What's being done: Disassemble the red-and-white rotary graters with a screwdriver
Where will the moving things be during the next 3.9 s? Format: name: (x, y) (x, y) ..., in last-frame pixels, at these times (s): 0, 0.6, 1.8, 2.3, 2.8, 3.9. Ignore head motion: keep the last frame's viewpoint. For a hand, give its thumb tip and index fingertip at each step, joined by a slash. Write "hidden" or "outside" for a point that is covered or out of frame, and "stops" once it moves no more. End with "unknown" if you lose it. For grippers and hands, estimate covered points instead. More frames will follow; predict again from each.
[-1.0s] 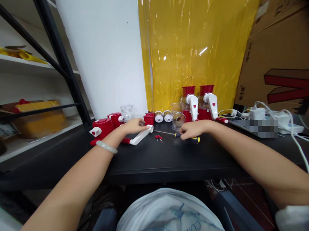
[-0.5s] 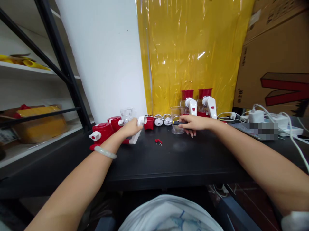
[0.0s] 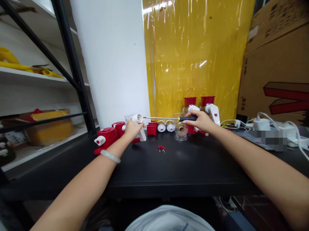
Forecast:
white crank handle with red grip: (142, 133) (144, 135) (143, 140) (141, 142) stops
left hand: (144, 124)/(142, 121) (146, 126)/(145, 123) (148, 129)/(147, 127) (149, 132)/(148, 133) stops
right hand: (183, 122)/(186, 119) (182, 123)/(185, 120) (191, 110)/(193, 118) (192, 112)/(195, 117) (193, 106)/(192, 114) (190, 112)/(192, 116)

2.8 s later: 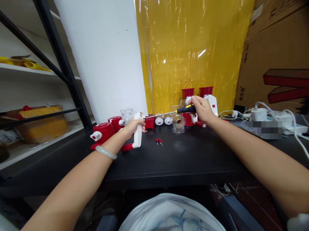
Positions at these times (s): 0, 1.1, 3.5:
right hand: (190, 98)/(189, 106) (186, 104)/(189, 108) (190, 102)/(191, 109)

